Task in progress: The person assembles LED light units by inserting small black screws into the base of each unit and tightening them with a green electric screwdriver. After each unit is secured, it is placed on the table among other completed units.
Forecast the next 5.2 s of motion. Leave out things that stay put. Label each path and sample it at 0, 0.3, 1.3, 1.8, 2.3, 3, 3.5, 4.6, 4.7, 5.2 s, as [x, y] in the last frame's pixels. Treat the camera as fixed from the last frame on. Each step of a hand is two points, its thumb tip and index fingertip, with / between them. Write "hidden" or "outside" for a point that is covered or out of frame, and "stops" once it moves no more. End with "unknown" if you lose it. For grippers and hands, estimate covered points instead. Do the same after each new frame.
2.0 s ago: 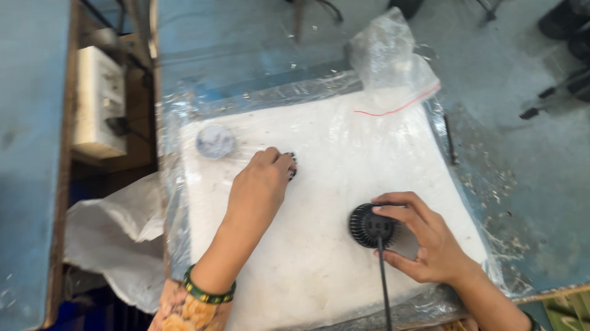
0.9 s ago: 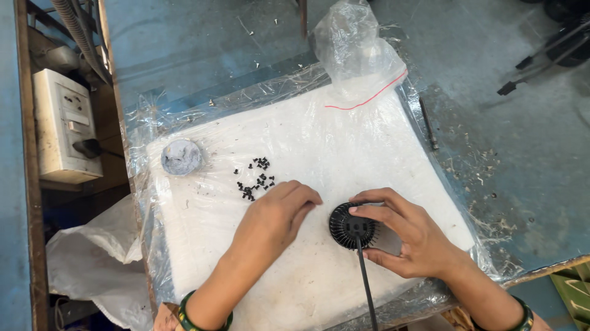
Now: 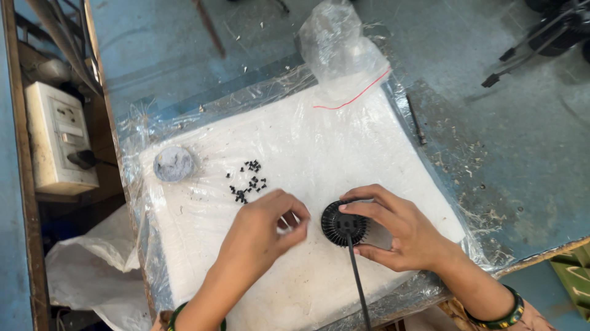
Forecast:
black finned LED light unit with cable: [345, 223] [349, 225] [339, 223] [337, 224] [339, 220] [334, 195] [341, 203] [346, 202] [346, 203] [355, 205]
green electric screwdriver: [208, 26] [208, 26] [208, 26] [208, 26] [208, 26] [309, 75] [448, 142] [428, 127] [434, 137] [375, 194]
small black screw: [308, 221] [313, 221] [330, 223] hidden hidden hidden hidden hidden hidden hidden
left hand: [309, 227]/[306, 219] [340, 231]/[338, 222] [329, 227]/[318, 220] [334, 224]/[326, 200] [333, 236]/[334, 192] [344, 222]/[336, 176] [351, 225]/[345, 181] [358, 228]/[348, 180] [359, 228]/[349, 180] [366, 228]/[354, 182]
right hand: [355, 252]/[344, 209] [350, 252]/[344, 208] [339, 254]/[337, 194] [340, 253]/[339, 196] [367, 235]/[360, 182] unknown

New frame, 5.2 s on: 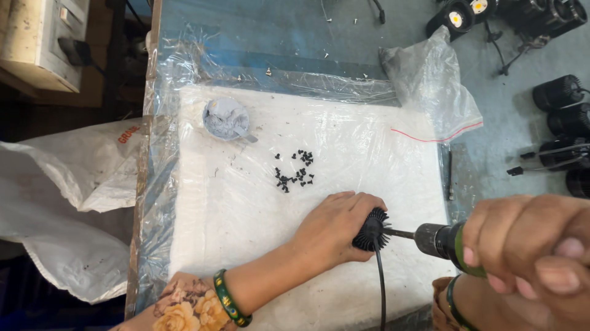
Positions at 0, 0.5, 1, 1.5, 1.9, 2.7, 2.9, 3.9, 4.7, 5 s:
black finned LED light unit with cable: [371, 230] [371, 229] [367, 223] [352, 221] [351, 222] [533, 208] [540, 188] [580, 149] outside outside
green electric screwdriver: [479, 248] [482, 236] [532, 212] outside stops
left hand: [372, 254]/[380, 209] [371, 255]/[381, 210] [364, 258]/[378, 200] [348, 250]/[362, 196] [324, 248]/[346, 172] [326, 219]/[335, 204] [319, 218]/[326, 203] [270, 223]/[274, 211] unknown
right hand: [546, 270]/[546, 268] [560, 256]/[565, 262] outside [443, 209]/[470, 179] [321, 242]/[343, 194] [502, 210]/[546, 187] [501, 193]/[528, 164] [533, 149]/[562, 119] [545, 134]/[576, 106] [568, 98]/[576, 83]

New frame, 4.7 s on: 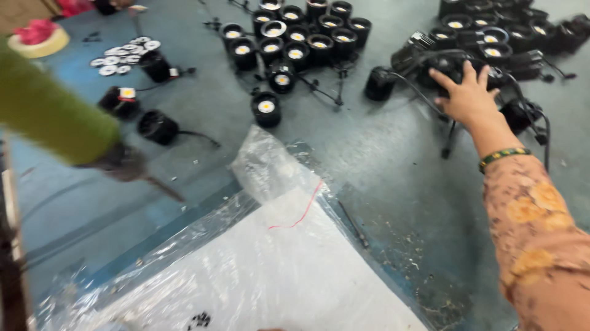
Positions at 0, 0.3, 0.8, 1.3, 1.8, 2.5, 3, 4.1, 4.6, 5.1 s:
black finned LED light unit with cable: [266, 109] [266, 109] [312, 131] [373, 159] [342, 283] outside outside outside hidden hidden
right hand: [431, 101]/[430, 69] [405, 81]/[399, 69] [276, 125]/[272, 97] [391, 124]/[354, 121] [358, 232]/[310, 254] [314, 295]/[308, 291] outside outside outside outside

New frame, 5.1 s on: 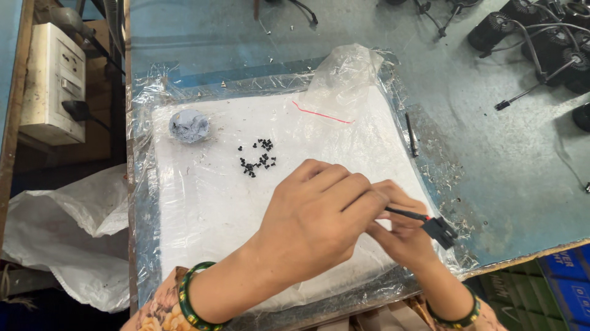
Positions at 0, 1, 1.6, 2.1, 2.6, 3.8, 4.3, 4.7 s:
left hand: [362, 214]/[372, 205] [327, 218]/[322, 200] [323, 221]/[314, 194] [321, 238]/[314, 203] [322, 242]/[314, 206] [329, 226]/[321, 201] [337, 243]/[327, 216] [339, 234]/[328, 209]
right hand: [356, 227]/[361, 215] [353, 241]/[356, 214] [344, 235]/[342, 217] [345, 244]/[348, 231] [345, 245]/[347, 235] [344, 237]/[345, 221] [349, 246]/[355, 239] [348, 246]/[351, 232]

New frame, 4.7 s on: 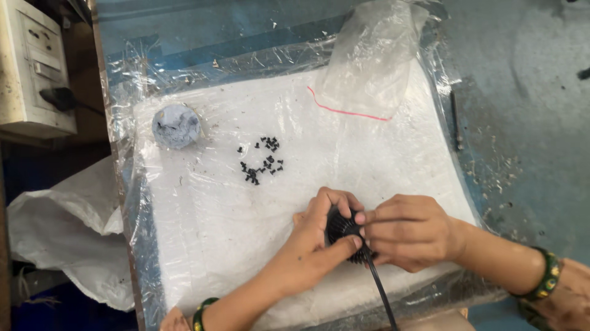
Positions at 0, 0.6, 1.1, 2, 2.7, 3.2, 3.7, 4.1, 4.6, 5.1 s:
black finned LED light unit with cable: [349, 234] [354, 234] [366, 238] [354, 234] stops
left hand: [358, 242]/[346, 214] [360, 242]/[349, 205] [374, 257]/[368, 216] [303, 181]/[297, 164] [257, 174]/[259, 159] [257, 175]/[258, 163] [257, 175]/[258, 164] [257, 176]/[259, 166] [262, 177]/[260, 158] [275, 176]/[272, 169]
right hand: [369, 255]/[373, 240] [370, 236]/[356, 203] [383, 250]/[366, 224] [381, 244]/[388, 214] [433, 266]/[449, 250] [441, 267]/[456, 254] [439, 268]/[460, 256] [436, 262]/[456, 253] [447, 253]/[462, 251] [444, 259]/[446, 245]

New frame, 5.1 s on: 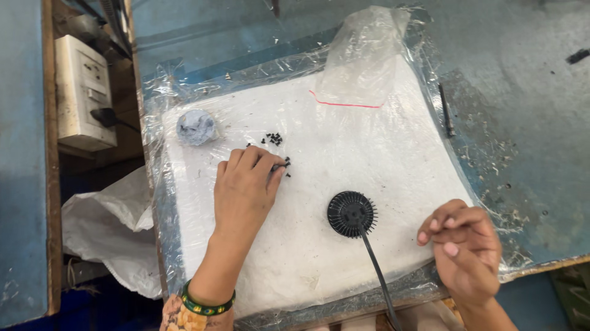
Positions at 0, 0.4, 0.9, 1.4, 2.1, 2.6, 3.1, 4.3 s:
black finned LED light unit with cable: [351, 214] [351, 214] [351, 214] [351, 214] [344, 214] [350, 214] [358, 214] [365, 206]
green electric screwdriver: [275, 7] [275, 7] [275, 7] [275, 7] [275, 7] [275, 7] outside [525, 186]
small black screw: hidden [285, 169] [296, 177] [345, 211] hidden hidden hidden hidden
left hand: [283, 172]/[279, 165] [285, 173]/[276, 168] [298, 187]/[297, 178] [337, 216]/[339, 210] [338, 212]/[334, 196] [351, 254]/[364, 192] [365, 238]/[375, 192] [376, 233]/[381, 184]
right hand: [450, 247]/[451, 232] [437, 247]/[438, 227] [430, 246]/[429, 226] [420, 248]/[420, 230] [414, 252]/[413, 236] [417, 229]/[412, 214] outside outside

